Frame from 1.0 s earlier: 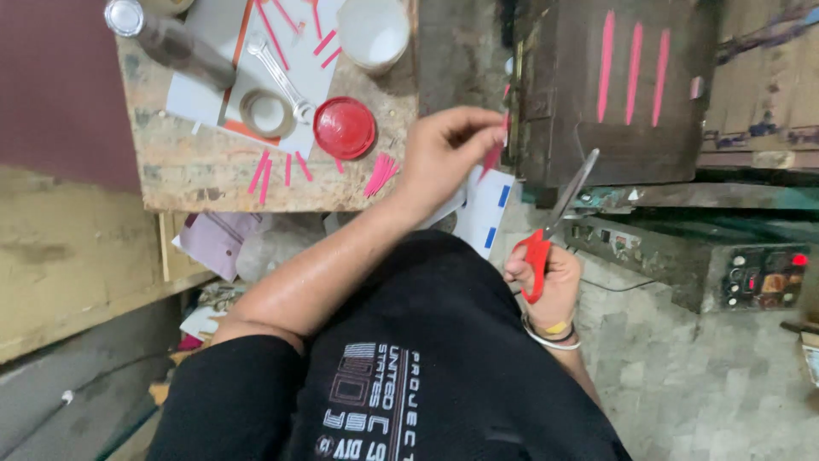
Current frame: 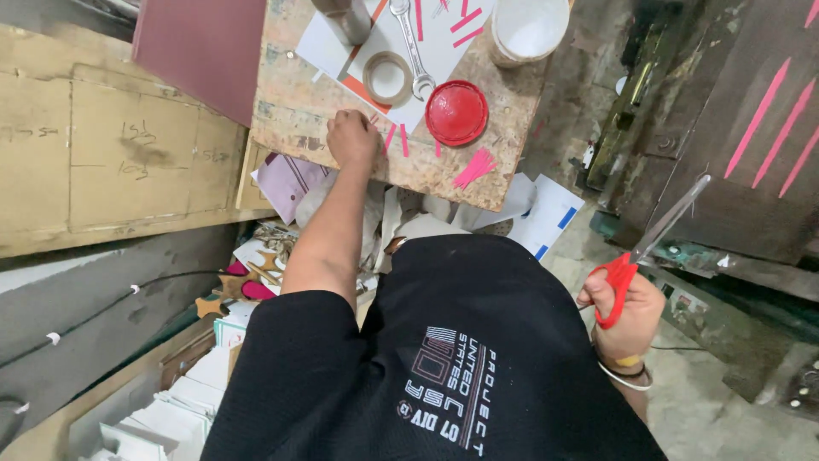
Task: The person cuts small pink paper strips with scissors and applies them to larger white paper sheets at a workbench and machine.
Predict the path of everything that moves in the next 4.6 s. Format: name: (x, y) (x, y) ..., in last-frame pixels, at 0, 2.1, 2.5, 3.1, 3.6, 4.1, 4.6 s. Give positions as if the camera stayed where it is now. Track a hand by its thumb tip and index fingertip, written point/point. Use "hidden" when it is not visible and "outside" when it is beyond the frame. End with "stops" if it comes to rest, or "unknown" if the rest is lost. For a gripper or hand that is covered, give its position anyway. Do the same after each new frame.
red-handled scissors: (636, 256) (537, 232) (535, 233) (625, 264) (619, 261) (614, 234) (633, 234)
short pink paper strip: hidden hidden hidden (731, 222) (715, 219) (683, 182) (682, 162)
right hand: (594, 278)/(590, 284) (513, 263)/(515, 268) (510, 265)/(513, 270) (589, 316)/(573, 288) (573, 279)/(574, 282) (580, 258)/(583, 268) (615, 280)/(589, 267)

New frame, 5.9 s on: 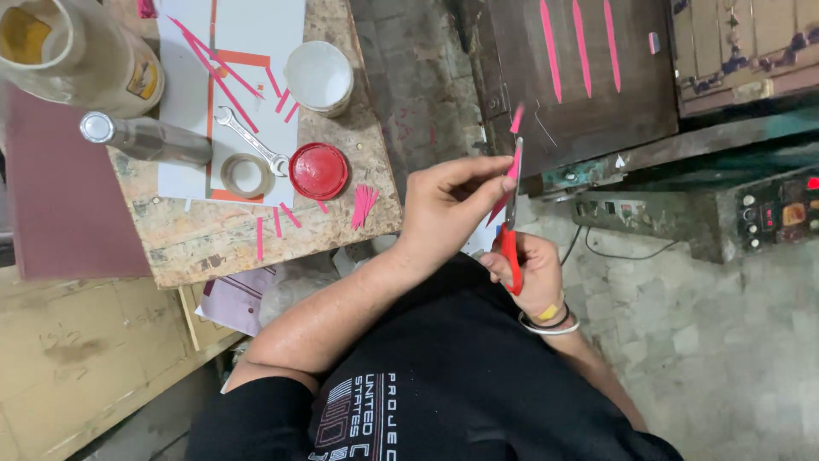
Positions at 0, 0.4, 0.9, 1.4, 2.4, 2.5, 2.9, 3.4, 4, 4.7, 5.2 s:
red-handled scissors: (509, 224) (536, 234) (540, 234) (510, 231) (439, 246) (441, 247) (445, 255) (500, 246) (493, 235) (471, 229) (458, 232)
short pink paper strip: (260, 238) (260, 238) (260, 238) (244, 229) (276, 255) (278, 253) (255, 260) (445, 249) (436, 223) (534, 238) hidden
left hand: (508, 183)/(509, 162) (381, 169)/(380, 170) (301, 202)/(293, 200) (290, 210)/(288, 208) (261, 251)/(256, 256) (262, 246)/(264, 254) (240, 239)/(223, 238) (476, 199)/(480, 185) (477, 196)/(478, 176) (441, 199)/(443, 180) (449, 192)/(446, 154)
right hand: (486, 259)/(493, 262) (509, 262)/(512, 271) (515, 265)/(518, 276) (489, 265)/(493, 272) (432, 276)/(440, 277) (434, 278)/(442, 280) (436, 288)/(447, 292) (486, 297)/(475, 276) (466, 266)/(471, 268) (459, 274)/(459, 264) (448, 271)/(455, 268)

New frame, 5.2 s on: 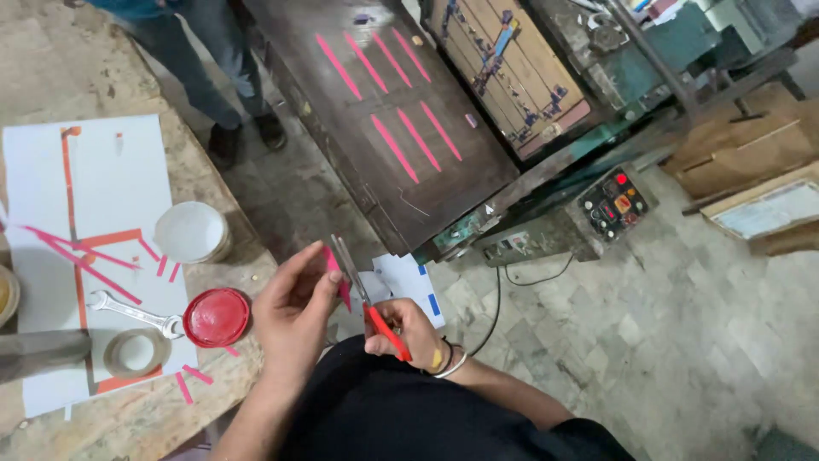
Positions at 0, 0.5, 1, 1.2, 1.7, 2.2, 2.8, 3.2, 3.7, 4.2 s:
red-handled scissors: (367, 305) (404, 287) (406, 285) (407, 286) (431, 276) (473, 297) (476, 318) (478, 333) (473, 339) (453, 291)
brown tape roll: (136, 353) (136, 353) (136, 353) (136, 353) (136, 353) (140, 322) (35, 365) (26, 341) (18, 370) (18, 370)
steel wrench: (137, 314) (137, 314) (137, 314) (137, 314) (137, 314) (137, 314) (137, 314) (137, 314) (115, 293) (141, 303)
short pink paper strip: (338, 275) (373, 256) (368, 257) (369, 260) hidden hidden hidden hidden hidden hidden
left hand: (339, 275)/(326, 244) (367, 253)/(361, 233) (368, 256)/(362, 234) (367, 256)/(361, 234) (297, 271)/(296, 268) (210, 302)/(179, 302) (110, 340)/(99, 343) (85, 326)/(68, 326) (195, 282)/(148, 280) (185, 312)/(186, 313)
right hand: (368, 344)/(378, 338) (391, 326)/(399, 320) (393, 321)/(400, 321) (393, 319)/(401, 321) (424, 313)/(428, 315) (477, 315)/(486, 315) (492, 328)/(496, 330) (478, 350)/(479, 349) (471, 359)/(478, 355) (442, 321)/(439, 315)

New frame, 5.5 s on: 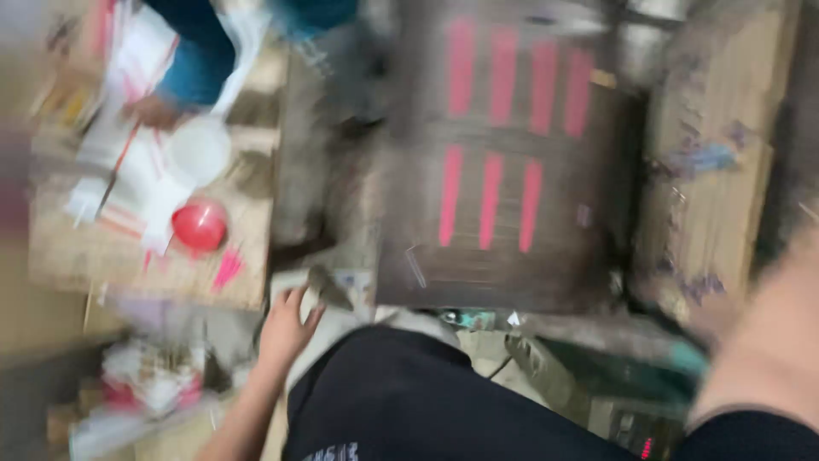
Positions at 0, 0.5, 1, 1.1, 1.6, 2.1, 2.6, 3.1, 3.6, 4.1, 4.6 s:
red round lid: (200, 225) (200, 225) (200, 225) (200, 225) (200, 225) (200, 225) (257, 233) (176, 231) (183, 226) stops
short pink paper strip: (90, 314) (90, 314) (90, 314) (90, 314) (160, 269) (160, 246) (182, 253) stops
short pink paper strip: (95, 319) (95, 319) (95, 319) (95, 319) (191, 261) (206, 220) (248, 211) stops
bunch of pointed pink paper pieces: (229, 268) (229, 268) (229, 268) (229, 268) (229, 268) (229, 268) (229, 268) (229, 268) (253, 262) (279, 256) (297, 249)
left hand: (321, 304)/(305, 279) (298, 325)/(283, 315) (291, 329)/(282, 321) (281, 331)/(272, 325) (212, 260)/(189, 257) (161, 252)/(160, 249) (250, 230)/(252, 226) (166, 251)/(159, 248) (209, 279)/(204, 273) (253, 261)/(251, 251) (310, 259)/(311, 252)

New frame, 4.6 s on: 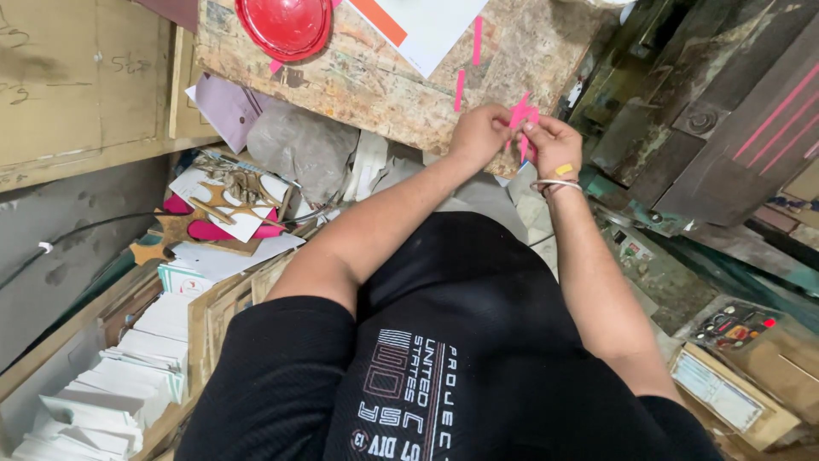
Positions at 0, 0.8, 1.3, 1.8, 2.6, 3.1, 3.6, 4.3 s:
short pink paper strip: (459, 91) (459, 91) (459, 91) (459, 91) (459, 91) (498, 17) outside outside
short pink paper strip: (477, 41) (477, 41) (477, 41) (477, 41) (477, 41) (502, 13) outside outside
pointed pink paper piece: (520, 113) (477, 117) (495, 71) (475, 33) (455, 23) stops
bunch of pointed pink paper pieces: (523, 120) (511, 122) (504, 122) stops
left hand: (513, 134)/(510, 123) (467, 103)/(464, 92) (463, 88)/(461, 73) (463, 31)/(464, 27) (451, 70)/(452, 35) (451, 74)/(448, 39) (444, 75)/(440, 41) (431, 75)/(428, 44)
right hand: (528, 124)/(526, 118) (485, 120)/(485, 112) (496, 73)/(501, 64) (479, 28)/(500, 17) (487, 65)/(514, 15) (505, 30)/(515, 25) (521, 14)/(531, 4) outside

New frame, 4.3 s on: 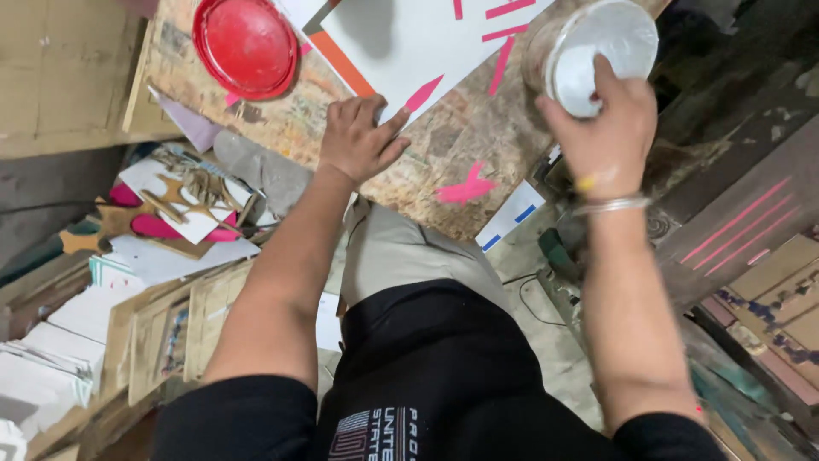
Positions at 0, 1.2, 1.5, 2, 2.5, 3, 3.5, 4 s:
left hand: (403, 145)/(402, 117) (394, 143)/(391, 112) (394, 144)/(388, 112) (390, 144)/(387, 111) stops
right hand: (542, 107)/(593, 63) (463, 103)/(437, 96) (424, 119)/(408, 94) (422, 125)/(419, 91) (391, 152)/(401, 84) (401, 144)/(414, 78) (400, 150)/(412, 87) (403, 148)/(420, 75)

